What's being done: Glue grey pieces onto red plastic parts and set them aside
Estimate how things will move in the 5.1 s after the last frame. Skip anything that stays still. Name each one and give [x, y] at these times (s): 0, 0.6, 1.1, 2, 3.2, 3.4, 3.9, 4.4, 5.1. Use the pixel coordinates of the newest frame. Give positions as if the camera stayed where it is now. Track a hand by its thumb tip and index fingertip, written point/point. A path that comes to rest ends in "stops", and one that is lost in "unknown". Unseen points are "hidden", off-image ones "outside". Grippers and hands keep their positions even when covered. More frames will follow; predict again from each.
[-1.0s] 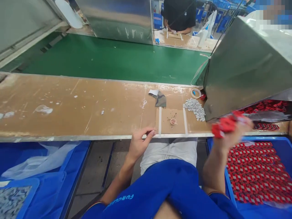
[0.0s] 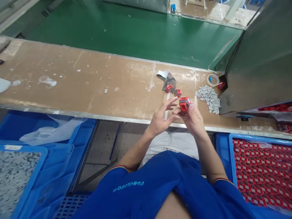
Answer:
red plastic toy car body: [184, 103] [174, 122] [174, 119] [175, 120] [174, 119] [175, 120] [173, 121] [174, 121] [175, 124]
small grey plastic piece: hidden hidden hidden hidden [201, 98] [200, 100] [180, 119] [177, 120] [177, 124]
left hand: [179, 119]/[177, 99] [179, 126]/[179, 115] [176, 122]/[178, 114] [176, 122]/[176, 118] [176, 122]/[177, 117] [176, 124]/[178, 116] [173, 123]/[176, 117] [175, 124]/[177, 118] [176, 126]/[179, 119]
right hand: [191, 104]/[181, 103] [180, 129]/[178, 124] [186, 107]/[185, 108] [183, 116]/[185, 117] [202, 99]/[199, 100] [200, 101]/[199, 101] [181, 118]/[181, 119] [178, 120]/[177, 122] [179, 123]/[177, 124]

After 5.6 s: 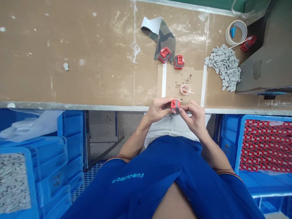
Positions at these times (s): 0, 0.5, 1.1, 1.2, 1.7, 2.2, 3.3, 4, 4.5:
red plastic toy car body: [175, 106] [177, 106] [176, 106] [176, 106] [176, 106] [196, 115] hidden hidden hidden
red plastic toy car body: [179, 62] [179, 62] [179, 62] [179, 62] [179, 62] [179, 62] [158, 82] [169, 97] [174, 101]
small grey plastic piece: [178, 105] [180, 105] [178, 105] [178, 105] [177, 105] [198, 115] hidden hidden hidden
left hand: [178, 113]/[181, 101] [178, 115]/[181, 101] [177, 114]/[180, 103] [177, 114]/[180, 102] [178, 114]/[181, 103] [197, 127]/[203, 109] [168, 88]/[163, 74] [173, 103]/[173, 94] [177, 107]/[175, 99]
right hand: [179, 108]/[178, 111] [181, 111]/[179, 113] [180, 112]/[178, 115] [180, 111]/[179, 114] [180, 111]/[178, 114] [201, 124]/[201, 132] [271, 109]/[266, 106] [195, 86]/[194, 89] [199, 93]/[199, 97]

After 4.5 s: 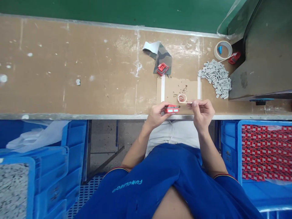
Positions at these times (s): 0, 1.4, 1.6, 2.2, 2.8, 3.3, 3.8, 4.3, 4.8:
small grey plastic piece: hidden hidden hidden [208, 92] [180, 111] [175, 113] [175, 115] [174, 110] [172, 111]
right hand: [193, 102]/[194, 105] [186, 97]/[186, 94] [213, 89]/[210, 88] [207, 94]/[204, 94] [182, 110]/[180, 110] [176, 112]/[176, 116] [176, 116]/[174, 119] [177, 115]/[174, 114] [174, 114]/[172, 116]

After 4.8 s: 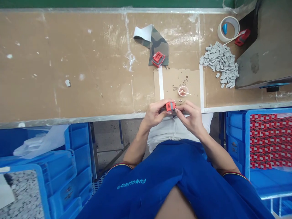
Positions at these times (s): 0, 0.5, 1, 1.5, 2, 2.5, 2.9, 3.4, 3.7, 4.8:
red plastic toy car body: [171, 107] [172, 107] [171, 107] [170, 109] [168, 110] [252, 108] hidden hidden hidden hidden
red plastic toy car body: [158, 59] [158, 59] [158, 59] [158, 59] [158, 59] [161, 56] [148, 60] [163, 94] [174, 106] [174, 106]
thin white glue stick: [186, 93] [186, 93] [186, 93] [186, 93] [186, 93] [186, 93] [186, 93] [186, 93] [186, 93] [185, 103]
small grey plastic piece: [173, 106] [173, 106] [173, 106] [171, 109] [167, 109] [253, 108] hidden hidden hidden hidden
left hand: [172, 112]/[175, 102] [172, 113]/[174, 103] [172, 114]/[175, 103] [171, 114]/[176, 104] [169, 114]/[171, 105] [179, 80]/[177, 67] [163, 65]/[161, 53] [173, 99]/[168, 88] [178, 112]/[177, 102] [178, 111]/[176, 104]
right hand: [175, 110]/[174, 111] [176, 111]/[176, 115] [174, 111]/[175, 115] [175, 114]/[174, 115] [174, 115]/[175, 118] [252, 115]/[252, 119] outside [256, 99]/[252, 97] [189, 96]/[187, 89] [189, 102]/[190, 104]

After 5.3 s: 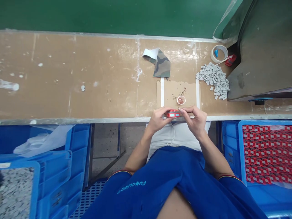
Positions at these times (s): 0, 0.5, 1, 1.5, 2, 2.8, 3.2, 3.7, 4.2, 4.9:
thin white glue stick: [181, 110] [183, 97] stops
small grey plastic piece: hidden hidden [216, 97] [214, 94] [202, 100] [177, 114] [176, 116] [177, 117] [174, 115] [175, 115]
right hand: [181, 110]/[182, 113] [185, 97]/[185, 98] [217, 99]/[215, 97] [215, 96]/[211, 96] [202, 101]/[200, 102] [178, 114]/[176, 115] [177, 116]/[177, 122] [179, 118]/[175, 117] [177, 119]/[173, 118] [177, 120]/[175, 122]

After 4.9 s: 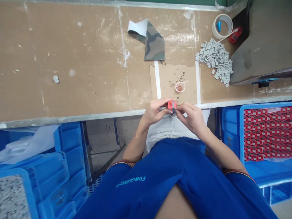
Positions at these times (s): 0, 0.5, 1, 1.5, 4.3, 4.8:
red plastic toy car body: [172, 106] [171, 105] [170, 108] [201, 115] hidden hidden
small grey plastic piece: [174, 105] [173, 103] [170, 108] [199, 114] hidden hidden
left hand: [174, 112]/[176, 101] [173, 114]/[175, 100] [172, 116]/[175, 104] [197, 128]/[197, 105] [195, 92]/[193, 88] [208, 102]/[206, 98]
right hand: [177, 110]/[175, 112] [175, 110]/[175, 113] [175, 115]/[175, 116] [207, 128]/[208, 124] unknown

